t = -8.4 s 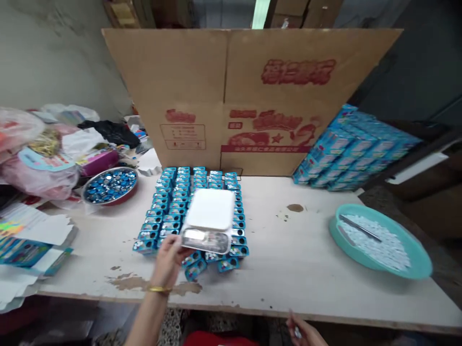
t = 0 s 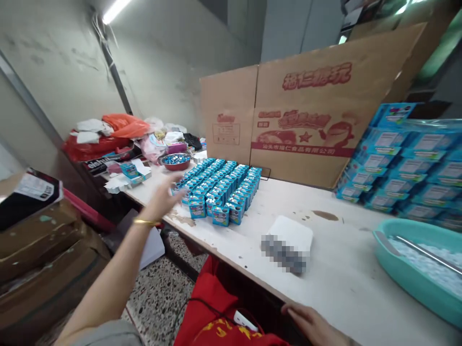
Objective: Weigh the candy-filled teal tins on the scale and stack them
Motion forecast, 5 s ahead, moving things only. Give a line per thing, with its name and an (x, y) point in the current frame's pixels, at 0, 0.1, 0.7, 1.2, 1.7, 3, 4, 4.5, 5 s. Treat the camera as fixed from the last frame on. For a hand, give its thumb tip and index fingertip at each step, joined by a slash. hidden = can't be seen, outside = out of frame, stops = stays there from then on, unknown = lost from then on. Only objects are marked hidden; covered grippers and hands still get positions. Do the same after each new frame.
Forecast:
teal candy tin: (221, 215) (221, 215) (225, 207) (233, 201) (301, 214) stops
handful of pale blue candies: hidden hidden hidden hidden (338, 243) (320, 202) hidden hidden (379, 215)
left hand: (212, 213)/(215, 200) (213, 215)/(217, 203) (227, 211)/(228, 203) (237, 204)/(237, 198) (305, 215)/(303, 208) (269, 220)/(269, 221) (306, 212)/(308, 205) (271, 221)/(274, 218) (267, 230)/(270, 229)
right hand: (287, 311)/(282, 316) (298, 299)/(289, 301) (311, 240)/(304, 244) (327, 234)/(322, 238) (340, 237)/(334, 236) (309, 204)/(309, 204) unknown

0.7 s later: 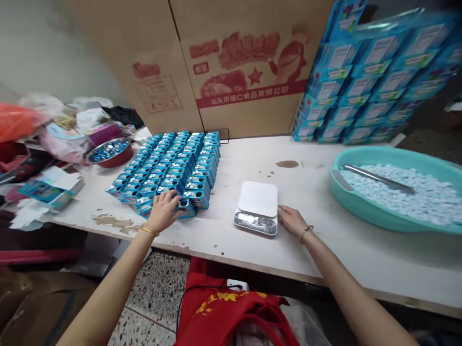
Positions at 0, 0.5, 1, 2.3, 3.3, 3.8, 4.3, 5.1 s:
teal candy tin: (180, 207) (185, 199) (262, 183) stops
handful of pale blue candies: hidden hidden (299, 202) (277, 169) hidden hidden (332, 166) hidden
left hand: (184, 211)/(182, 200) (190, 203)/(188, 194) (266, 186)/(262, 178) (232, 204)/(233, 203) (266, 185)/(266, 174) (234, 204)/(237, 199) (233, 213)/(236, 210) (234, 213)/(236, 210)
right hand: (275, 207)/(270, 211) (288, 197)/(284, 200) (299, 196)/(294, 195) (267, 175)/(267, 175) unknown

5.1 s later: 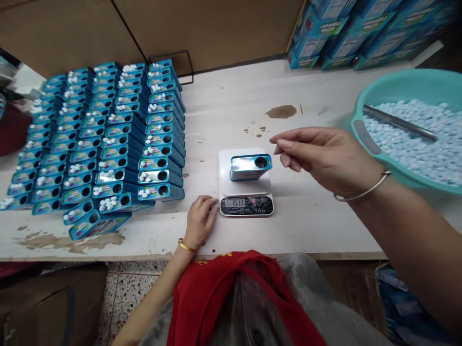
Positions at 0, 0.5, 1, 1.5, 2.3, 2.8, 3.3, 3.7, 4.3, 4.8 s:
teal candy tin: (250, 166) (250, 166) (250, 166) (250, 166) (250, 166) (250, 166) (250, 166) (250, 166) (238, 60) (248, 64)
handful of pale blue candies: hidden hidden (305, 164) (297, 183) (305, 185) (305, 188) (299, 181) (295, 176) (289, 170) (294, 173)
left hand: (217, 208)/(219, 202) (216, 208)/(218, 202) (217, 207)/(219, 202) (227, 216)/(225, 197) (227, 204)/(226, 183) (212, 208)/(210, 193) (213, 208)/(211, 196) (223, 206)/(215, 183) (237, 61)/(239, 44) (236, 62)/(241, 32)
right hand: (278, 147)/(273, 144) (267, 148)/(269, 155) (297, 155)/(289, 148) (289, 174)/(286, 171) (299, 169)/(296, 178) (297, 173)/(293, 178) (288, 172)/(286, 179) (285, 161)/(281, 171) (279, 162)/(274, 169) (281, 170)/(278, 172)

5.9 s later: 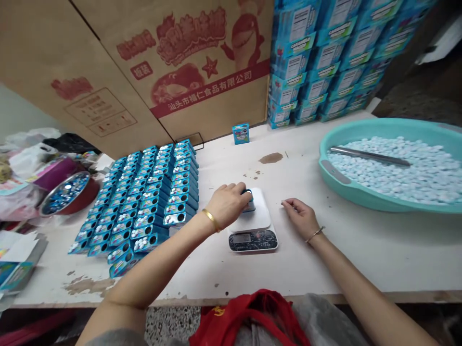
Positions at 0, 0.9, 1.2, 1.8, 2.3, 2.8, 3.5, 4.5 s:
teal candy tin: (245, 201) (246, 201) (246, 201) (246, 201) (246, 201) (246, 201) (242, 143) (243, 138)
left hand: (248, 203)/(245, 201) (220, 235)/(221, 231) (218, 230)/(220, 225) (241, 221)/(236, 198) (229, 192)/(231, 180) (224, 194)/(224, 185) (242, 144)/(242, 137) (183, 231)/(185, 220)
right hand: (283, 203)/(283, 207) (282, 201)/(286, 202) (266, 195)/(268, 193) (264, 186)/(263, 188) (294, 205)/(293, 216) (298, 210)/(296, 213) (292, 202)/(292, 215) (294, 214)/(297, 221)

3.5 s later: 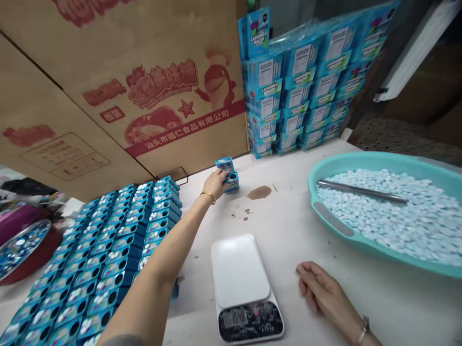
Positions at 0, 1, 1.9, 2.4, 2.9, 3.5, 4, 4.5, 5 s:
teal candy tin: hidden (160, 294) (246, 266) (241, 265) stops
left hand: (229, 184)/(230, 176) (158, 323)/(161, 300) (255, 276)/(249, 264) (196, 295)/(193, 290) (200, 307)/(200, 304) (199, 318)/(200, 316) (200, 313)/(201, 311) (202, 312)/(203, 310) (201, 309)/(204, 301)
right hand: (297, 265)/(300, 280) (302, 282)/(308, 290) (303, 283)/(309, 287) (366, 230)/(375, 223) (383, 215)/(404, 222) (244, 264)/(241, 268) (251, 251)/(257, 253) (277, 276)/(280, 273) (238, 256)/(237, 257)

